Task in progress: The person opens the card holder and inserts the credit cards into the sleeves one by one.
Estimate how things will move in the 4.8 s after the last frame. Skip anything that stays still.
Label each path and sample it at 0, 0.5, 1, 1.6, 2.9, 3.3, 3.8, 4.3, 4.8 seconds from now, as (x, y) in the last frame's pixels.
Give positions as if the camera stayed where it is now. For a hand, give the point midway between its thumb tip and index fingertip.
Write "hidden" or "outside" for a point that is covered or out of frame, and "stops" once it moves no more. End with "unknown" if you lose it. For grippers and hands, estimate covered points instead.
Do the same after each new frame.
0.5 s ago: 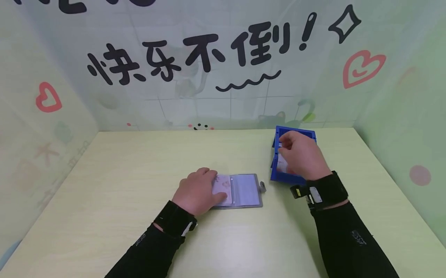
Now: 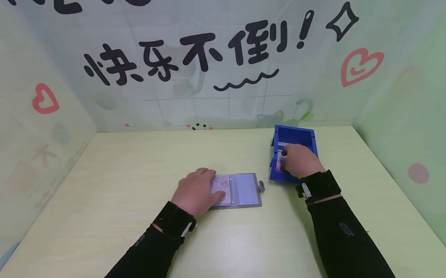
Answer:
white card with red circle: (280, 165) (281, 164) (281, 164) (281, 163) (282, 159) (284, 146) (250, 159) (226, 176) (220, 184)
pale pink patterned card: (221, 188) (222, 188) (222, 189) (221, 189) (221, 188) (220, 189) (218, 197) stops
left hand: (216, 182) (217, 183) (217, 183) (217, 183) (217, 183) (217, 182) (220, 171) (220, 167) (216, 174)
right hand: (278, 158) (279, 161) (278, 160) (280, 155) (281, 150) (283, 142) (255, 143) (232, 161) (239, 172)

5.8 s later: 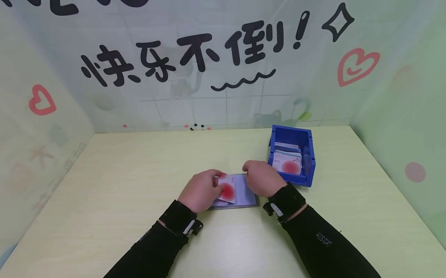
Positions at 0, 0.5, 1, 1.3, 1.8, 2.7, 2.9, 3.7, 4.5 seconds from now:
white card with red circle: (226, 189) (230, 188) (235, 189) (237, 189) (240, 189) (240, 190) (239, 190) stops
left hand: (221, 180) (225, 181) (228, 182) (230, 182) (233, 183) (228, 183) (219, 183) (217, 187) (217, 188)
right hand: (241, 172) (241, 172) (241, 171) (241, 171) (241, 172) (235, 177) (232, 184) (233, 179) (233, 171)

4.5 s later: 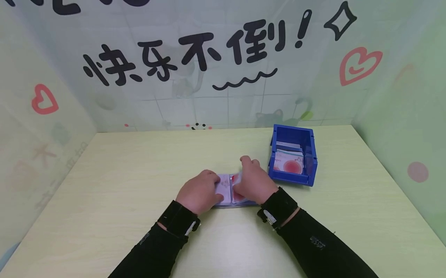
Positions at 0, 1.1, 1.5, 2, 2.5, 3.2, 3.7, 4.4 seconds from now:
white card with red circle: (237, 189) (229, 187) (226, 187) (224, 189) stops
white card with red circle: (289, 164) (289, 164) (289, 164) (289, 164) (285, 164) (279, 164) (278, 163) (283, 146)
right hand: (235, 171) (224, 168) (225, 171) (224, 174) (260, 154) (276, 161) (275, 159) (280, 145)

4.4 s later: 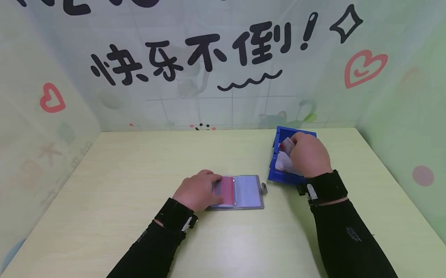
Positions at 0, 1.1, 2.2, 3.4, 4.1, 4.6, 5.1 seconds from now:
gray card holder with clear sleeves: (236, 193) (236, 193) (233, 200) (232, 198) (232, 198) (229, 196) (222, 192)
white card with red circle: (287, 147) (243, 181) (233, 188) (225, 189) (223, 189) (222, 189) (219, 188)
left hand: (219, 187) (222, 185) (221, 187) (220, 188) (219, 188) (219, 181) (213, 167)
right hand: (284, 146) (241, 166) (235, 175) (230, 176) (227, 176) (227, 179) (223, 181)

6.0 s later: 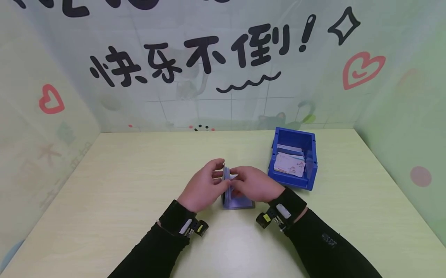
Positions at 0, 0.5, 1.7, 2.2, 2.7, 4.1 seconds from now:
left hand: (225, 169) (233, 179) (237, 189) stops
right hand: (226, 176) (238, 173) (253, 185) (245, 184) (239, 185) (239, 184)

